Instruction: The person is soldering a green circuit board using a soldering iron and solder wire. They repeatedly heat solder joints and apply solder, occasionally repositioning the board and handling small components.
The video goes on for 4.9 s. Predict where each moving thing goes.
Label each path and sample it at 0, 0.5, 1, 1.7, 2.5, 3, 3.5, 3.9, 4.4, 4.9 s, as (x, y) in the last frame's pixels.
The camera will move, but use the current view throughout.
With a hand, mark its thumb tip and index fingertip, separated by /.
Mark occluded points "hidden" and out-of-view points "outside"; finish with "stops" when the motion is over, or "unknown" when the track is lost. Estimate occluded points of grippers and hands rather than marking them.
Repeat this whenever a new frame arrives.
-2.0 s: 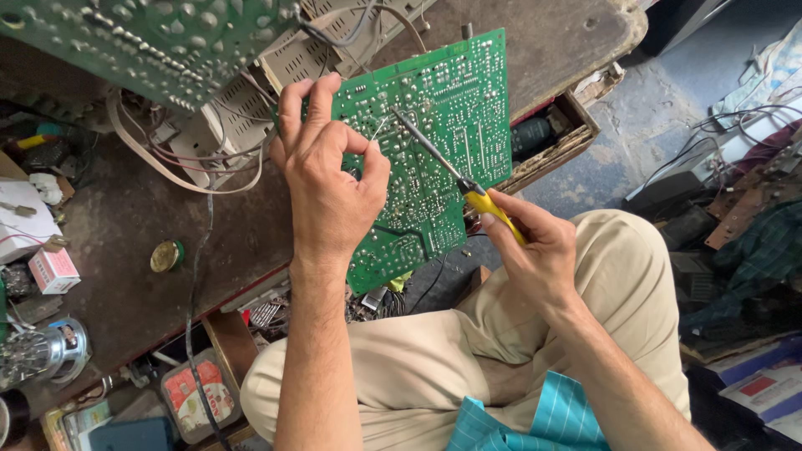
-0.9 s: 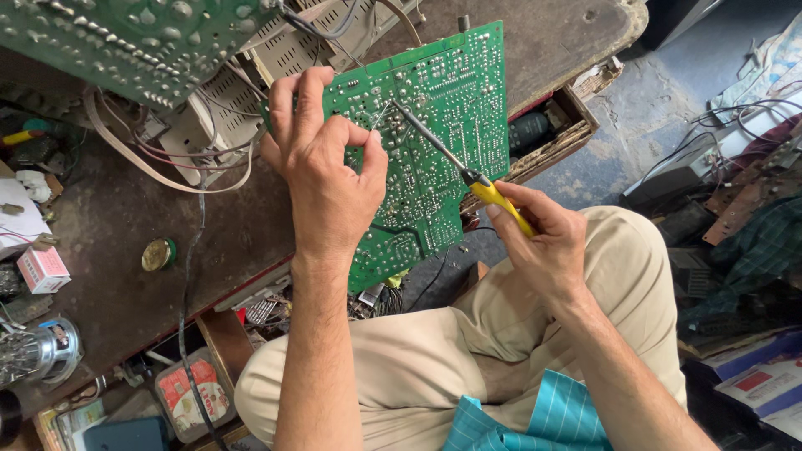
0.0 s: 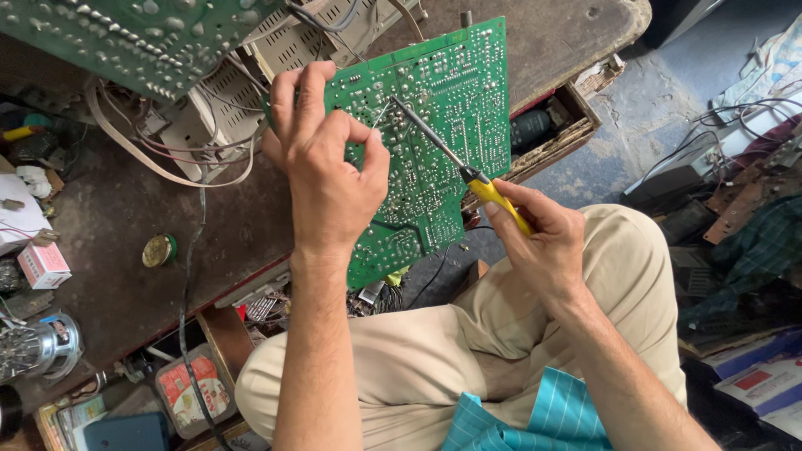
yellow-handled soldering iron: (469, 174) (479, 169) (469, 175) (470, 175) (469, 176) (519, 153) (512, 169) (492, 180) (483, 183) (474, 187)
piece of solder wire: (380, 118) (380, 121) (384, 115) (382, 116) (382, 118) (383, 120) (388, 134) (387, 125) (380, 132) (378, 132)
left hand: (370, 138)/(360, 148) (370, 142)/(360, 153) (377, 137)/(365, 148) (375, 138)/(364, 151) (376, 139)/(365, 151) (376, 142)/(365, 154) (381, 153)/(366, 165) (381, 145)/(368, 158) (373, 150)/(360, 164) (372, 150)/(359, 164)
right hand: (493, 208)/(499, 183) (503, 203)/(510, 178) (494, 207)/(500, 184) (494, 207)/(501, 182) (494, 208)/(500, 183) (538, 198)/(548, 172) (534, 208)/(542, 185) (518, 213)/(523, 190) (512, 215)/(516, 190) (503, 217)/(507, 192)

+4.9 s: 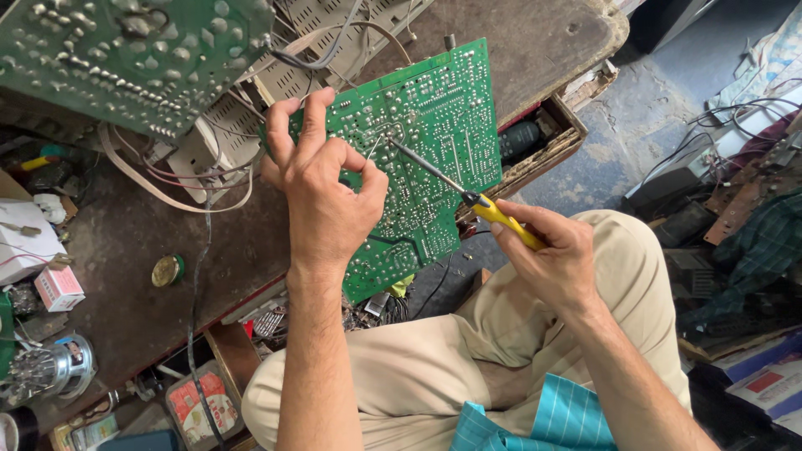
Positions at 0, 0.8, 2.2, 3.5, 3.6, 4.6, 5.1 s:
yellow-handled soldering iron: (470, 198) (466, 196) (457, 205) (461, 200) (460, 200) (460, 200) (492, 184)
right hand: (499, 226)/(502, 202) (494, 227)/(498, 203) (484, 239)/(486, 213) (488, 232)/(492, 209) (489, 231)/(493, 209) (487, 233)/(492, 209) (516, 223)/(522, 198)

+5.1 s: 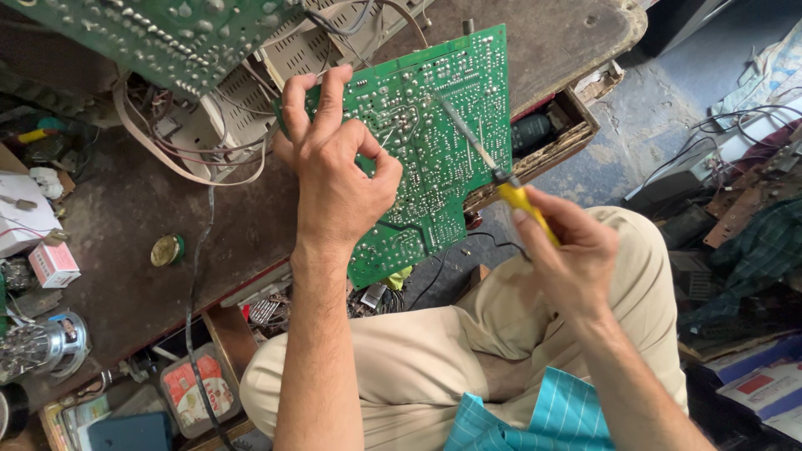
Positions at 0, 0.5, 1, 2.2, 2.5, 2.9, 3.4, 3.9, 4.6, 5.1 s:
yellow-handled soldering iron: (499, 177) (487, 209) (477, 198) (472, 199) (467, 201) (471, 198) (463, 204) (471, 196) (477, 195) (470, 196)
right hand: (521, 217)/(528, 192) (514, 241)/(519, 216) (503, 231)/(508, 206) (495, 232)/(500, 207) (493, 234)/(495, 210) (492, 236)/(498, 212) (488, 235)/(486, 216) (487, 230)/(496, 212) (498, 230)/(504, 208) (496, 226)/(496, 205)

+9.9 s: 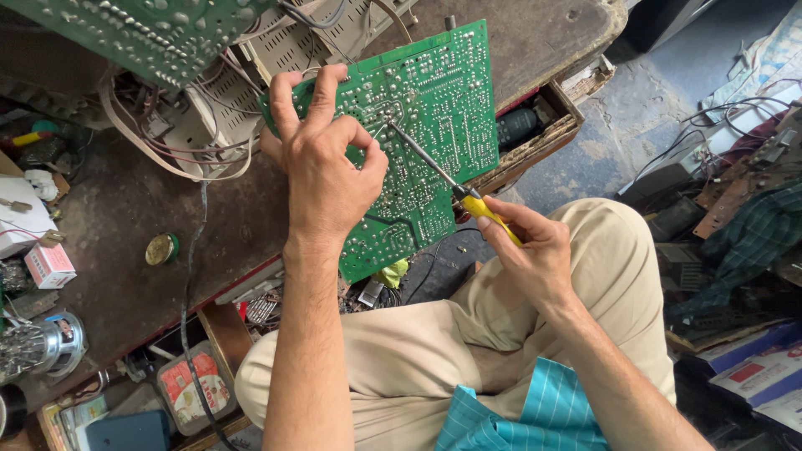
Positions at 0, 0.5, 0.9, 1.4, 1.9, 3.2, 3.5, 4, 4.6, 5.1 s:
yellow-handled soldering iron: (459, 192) (460, 191) (463, 190) (470, 186) (479, 183) (461, 190) (466, 187) stops
right hand: (486, 224)/(489, 201) (487, 222)/(490, 198) (490, 220)/(493, 197) (494, 220)/(498, 195) (502, 217)/(507, 193) (489, 221)/(492, 198) stops

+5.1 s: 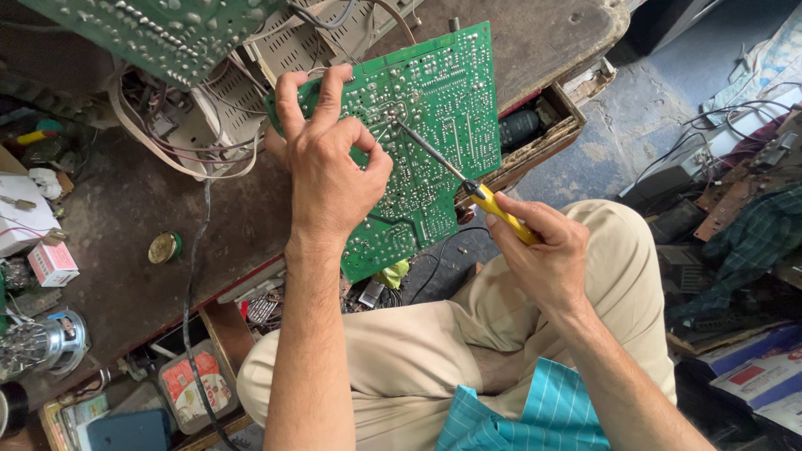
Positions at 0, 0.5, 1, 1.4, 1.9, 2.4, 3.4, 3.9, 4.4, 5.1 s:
yellow-handled soldering iron: (470, 187) (479, 182) (522, 146) (519, 115) (503, 144) (504, 144) (515, 97) (498, 54) (495, 59) (490, 66)
left hand: (376, 150)/(365, 166) (376, 151)/(362, 167) (377, 136)/(366, 152) (376, 136)/(368, 146) (375, 137)/(366, 145) (381, 143)/(369, 157) (379, 140)/(371, 154) (380, 138)/(374, 150) stops
right hand: (492, 219)/(497, 196) (504, 214)/(510, 193) (534, 192)/(547, 161) (548, 141)/(559, 111) (527, 164)/(542, 144) (529, 165)/(542, 146) (548, 107)/(558, 87) (548, 53)/(553, 26) (540, 54)/(544, 31) (529, 60)/(528, 39)

